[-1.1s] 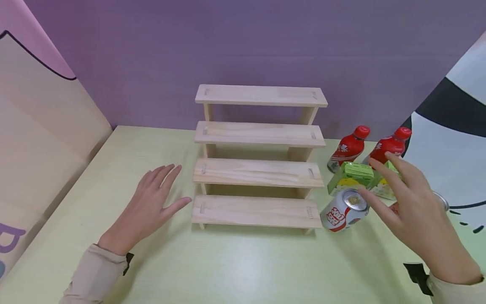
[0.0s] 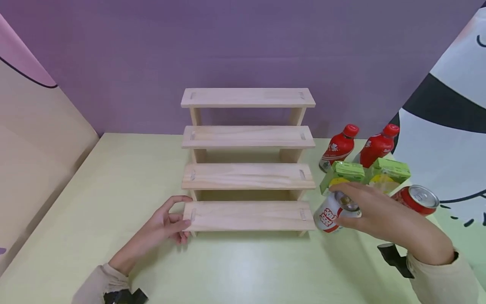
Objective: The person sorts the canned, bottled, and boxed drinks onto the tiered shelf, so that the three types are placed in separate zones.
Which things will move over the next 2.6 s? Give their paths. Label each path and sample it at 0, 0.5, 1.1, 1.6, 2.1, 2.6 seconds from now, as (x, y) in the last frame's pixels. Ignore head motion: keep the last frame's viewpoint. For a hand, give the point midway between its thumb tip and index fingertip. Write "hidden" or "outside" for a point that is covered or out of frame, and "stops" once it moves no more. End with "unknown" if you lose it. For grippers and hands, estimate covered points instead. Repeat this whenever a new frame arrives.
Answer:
white Coca-Cola can: (333, 212) (332, 212) (333, 213) (340, 197) (338, 175) (341, 155)
right hand: (337, 206) (335, 205) (334, 206) (344, 190) (345, 171) (351, 152)

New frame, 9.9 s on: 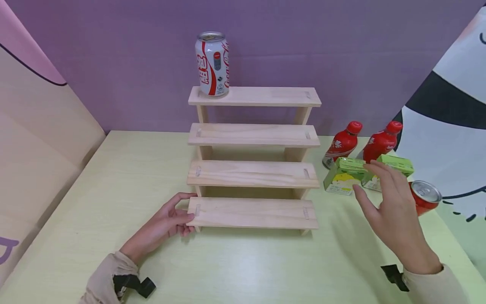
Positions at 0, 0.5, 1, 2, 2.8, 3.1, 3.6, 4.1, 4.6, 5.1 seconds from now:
red cola can: (420, 198) (420, 198) (420, 198) (400, 203) (383, 198) (384, 193) (380, 189) (369, 190) (362, 188) (363, 179)
right hand: (364, 177) (396, 180) (413, 181) (406, 189) (396, 189) (401, 185) (399, 185) (388, 185) (383, 181) (375, 174)

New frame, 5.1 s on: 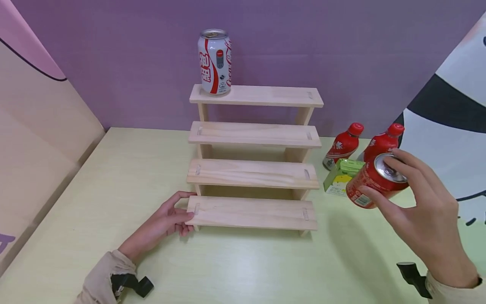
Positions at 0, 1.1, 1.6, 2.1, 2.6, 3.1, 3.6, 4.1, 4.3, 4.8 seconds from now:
red cola can: (377, 181) (345, 146) (330, 123) (324, 97) (308, 76) (302, 68) stops
right hand: (377, 176) (346, 141) (332, 116) (329, 84) (313, 60) (305, 51) (304, 53) (313, 82) (313, 99) (325, 119)

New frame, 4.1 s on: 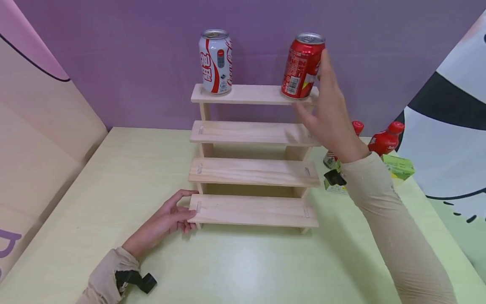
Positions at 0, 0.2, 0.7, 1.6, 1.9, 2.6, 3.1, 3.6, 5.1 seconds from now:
green juice box: (336, 183) (336, 183) (336, 183) (336, 183) (336, 183) (341, 175) (341, 175) (340, 173) (341, 153)
right hand: (313, 81) (313, 98) (325, 118) (345, 150) (345, 155) (344, 167) (341, 167) (340, 167) (342, 147)

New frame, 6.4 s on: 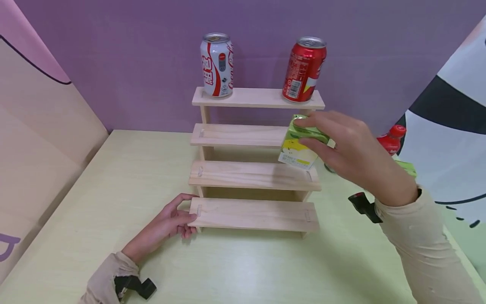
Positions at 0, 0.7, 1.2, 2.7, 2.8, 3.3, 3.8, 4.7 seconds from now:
green juice box: (302, 144) (269, 126) (242, 117) (223, 111) stops
right hand: (305, 139) (272, 119) (242, 110) (226, 104) (227, 105) (247, 120) (258, 128) (300, 153)

